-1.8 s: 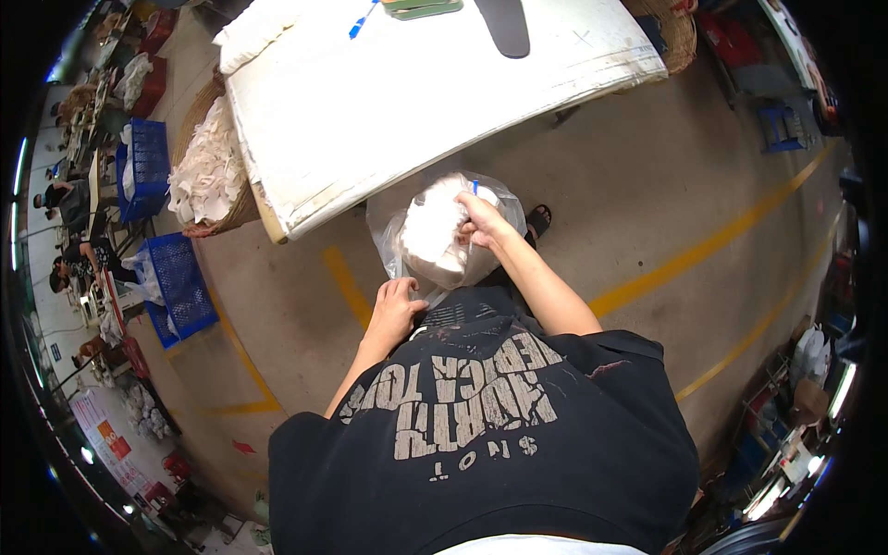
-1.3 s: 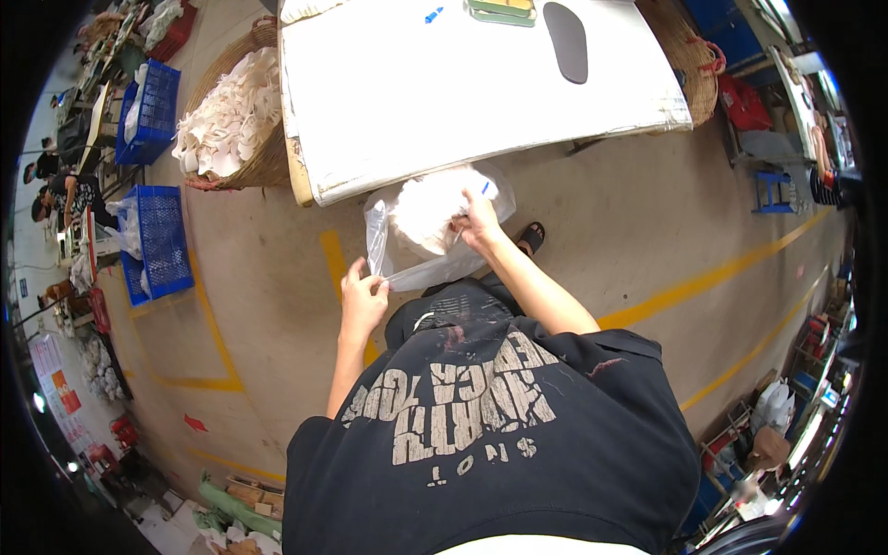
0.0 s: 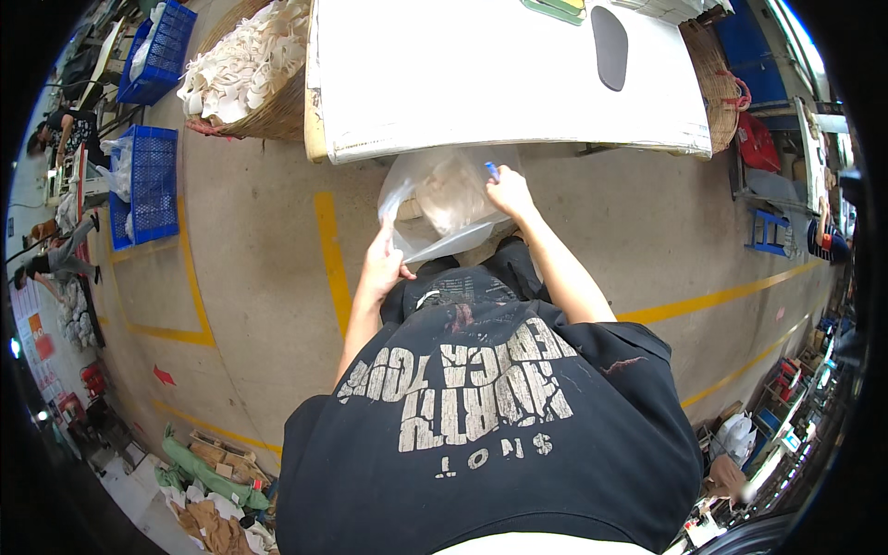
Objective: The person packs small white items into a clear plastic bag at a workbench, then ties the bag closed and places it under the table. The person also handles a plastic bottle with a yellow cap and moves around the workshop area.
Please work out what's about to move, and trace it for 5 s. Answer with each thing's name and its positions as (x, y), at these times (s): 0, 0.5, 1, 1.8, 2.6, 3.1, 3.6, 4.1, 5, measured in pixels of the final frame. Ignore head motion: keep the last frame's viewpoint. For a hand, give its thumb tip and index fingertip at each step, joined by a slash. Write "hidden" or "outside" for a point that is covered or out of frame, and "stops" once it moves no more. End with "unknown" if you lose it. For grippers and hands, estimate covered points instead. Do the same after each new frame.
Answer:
small clear bag of white pads: (452, 194) (442, 232) (428, 232) (464, 206) hidden hidden hidden hidden hidden
large clear plastic bag: (437, 211) (443, 226) (442, 231) (451, 213) (449, 183) (464, 182) (465, 181) (506, 283) hidden
blue pen: (493, 172) (515, 210) (536, 208) (581, 204) (591, 166) (560, 273) (555, 267) (550, 260) (588, 321)
left hand: (399, 257)/(388, 217) (396, 281)/(392, 240) (360, 264)/(352, 225) (322, 256)/(315, 217) (326, 192)/(320, 147) (361, 191)/(363, 155) (353, 185)/(344, 164) (482, 374)/(548, 336) unknown
right hand: (490, 180)/(497, 179) (503, 206)/(524, 219) (492, 247)/(503, 250) (559, 200)/(560, 216) (571, 168)/(568, 183) (552, 281)/(547, 287) (538, 298)/(534, 304) (540, 265)/(534, 268) (554, 365)/(548, 363)

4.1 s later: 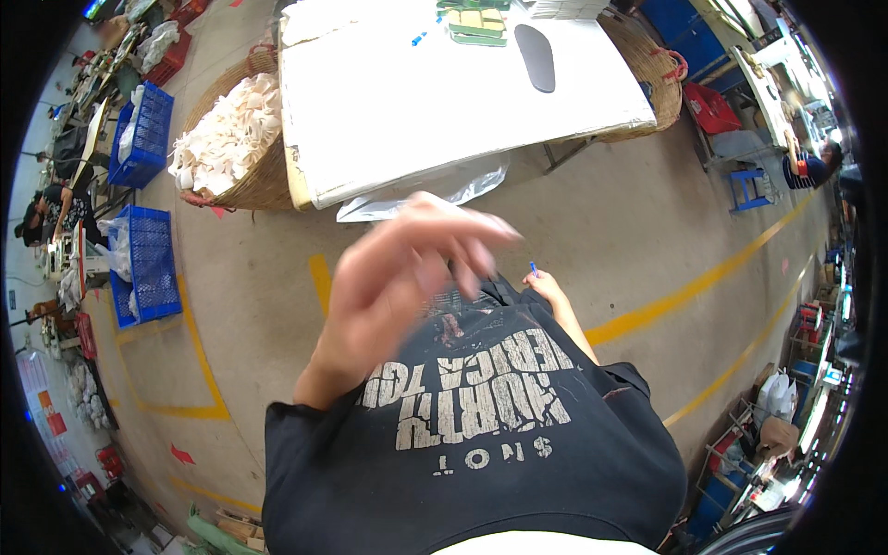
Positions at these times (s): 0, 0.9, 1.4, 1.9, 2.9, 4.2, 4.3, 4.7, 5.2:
blue pen: (534, 271) (587, 322) (608, 345) (668, 348) hidden (799, 305) (799, 305) (810, 298) (817, 284)
right hand: (525, 277)/(521, 282) (565, 373)/(558, 373) (602, 341)/(597, 343) (664, 348)/(665, 356) (752, 291)/(746, 292) (800, 301)/(798, 304) (799, 301)/(798, 304) (811, 295)/(809, 296) (817, 283)/(817, 283)

